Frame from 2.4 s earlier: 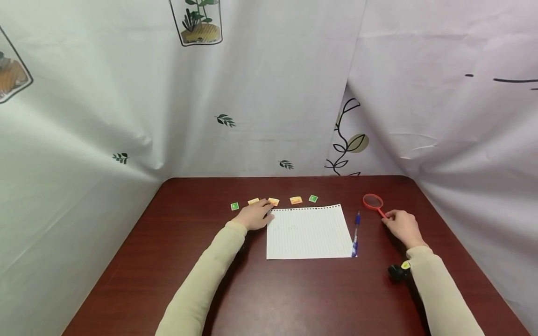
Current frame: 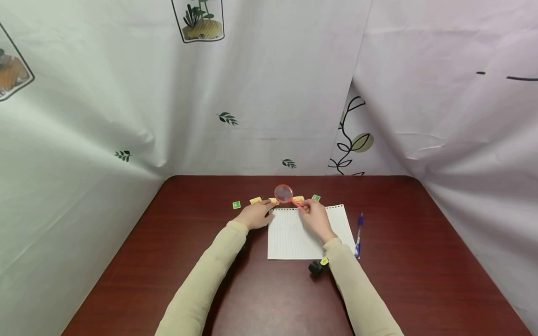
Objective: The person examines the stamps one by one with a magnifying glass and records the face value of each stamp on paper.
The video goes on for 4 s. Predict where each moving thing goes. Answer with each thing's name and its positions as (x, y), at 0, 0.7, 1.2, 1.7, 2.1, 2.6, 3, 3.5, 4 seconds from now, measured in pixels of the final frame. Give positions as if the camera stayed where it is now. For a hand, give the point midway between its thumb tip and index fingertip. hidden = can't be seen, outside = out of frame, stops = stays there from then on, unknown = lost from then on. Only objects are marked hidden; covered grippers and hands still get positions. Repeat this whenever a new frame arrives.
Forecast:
red magnifying glass: (290, 199) (288, 204) (287, 205) (288, 204) (286, 203) (293, 198) (313, 194) (345, 196) (384, 204)
right hand: (296, 209) (296, 213) (295, 213) (295, 213) (294, 212) (301, 207) (320, 205) (355, 207) (394, 217)

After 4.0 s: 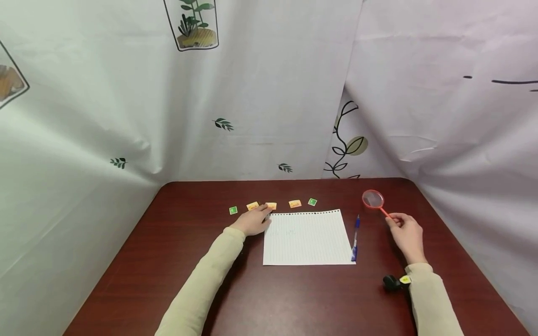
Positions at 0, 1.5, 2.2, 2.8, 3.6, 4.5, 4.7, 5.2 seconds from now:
red magnifying glass: (379, 206) (386, 218) stops
right hand: (389, 219) (400, 232) (401, 232) (400, 233) (403, 230) (380, 224) (375, 225) (367, 226)

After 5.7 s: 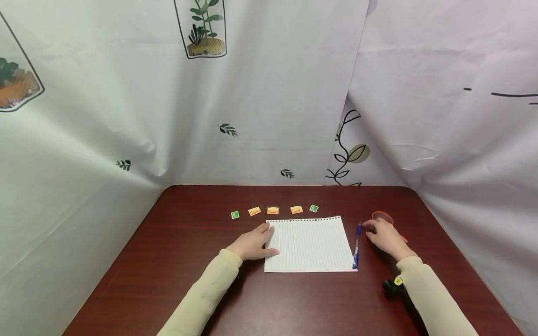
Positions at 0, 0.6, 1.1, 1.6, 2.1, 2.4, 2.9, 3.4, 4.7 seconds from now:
blue ballpoint pen: (357, 245) (357, 246) (351, 245) (339, 235) (336, 232) (336, 232) (337, 227) (337, 219) (354, 207)
right hand: (365, 232) (359, 232) (357, 233) (356, 236) (355, 238) (354, 239) (354, 237) (355, 233) (350, 230)

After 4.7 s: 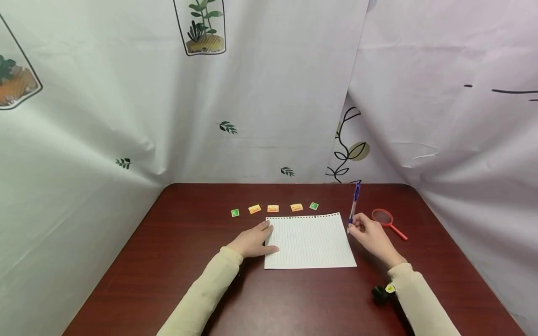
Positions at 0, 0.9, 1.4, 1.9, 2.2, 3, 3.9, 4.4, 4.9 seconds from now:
blue ballpoint pen: (354, 205) (367, 218) (352, 217) (333, 217) (323, 222) (322, 222) (324, 218) stops
right hand: (350, 227) (347, 228) (333, 227) (314, 229) (305, 231) (304, 233) (307, 231) stops

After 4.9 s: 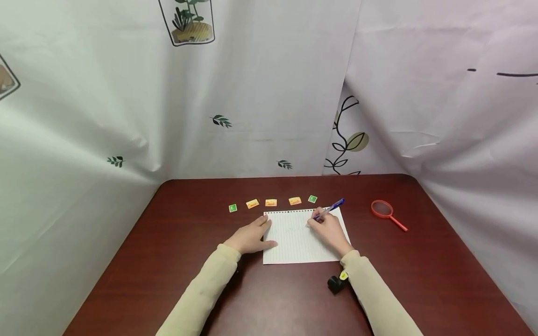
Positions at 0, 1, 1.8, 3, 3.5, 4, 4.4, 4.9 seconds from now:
blue ballpoint pen: (326, 211) (326, 211) (326, 211) (328, 209) (331, 210) (339, 213) (349, 220) (359, 227)
right hand: (308, 223) (310, 222) (310, 223) (310, 222) (312, 220) (322, 216) (335, 216) (347, 218)

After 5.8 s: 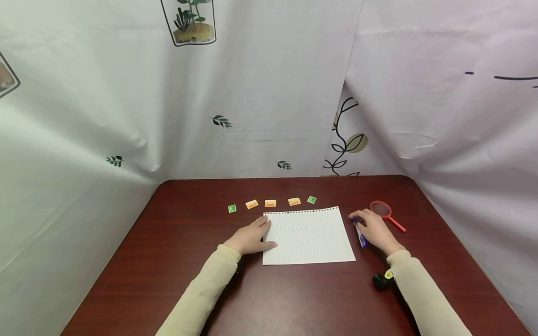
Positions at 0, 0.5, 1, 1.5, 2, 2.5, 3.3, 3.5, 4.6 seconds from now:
right hand: (352, 223) (351, 224) (351, 224) (350, 225) (354, 223) (370, 217) (390, 224) (393, 226) (393, 228)

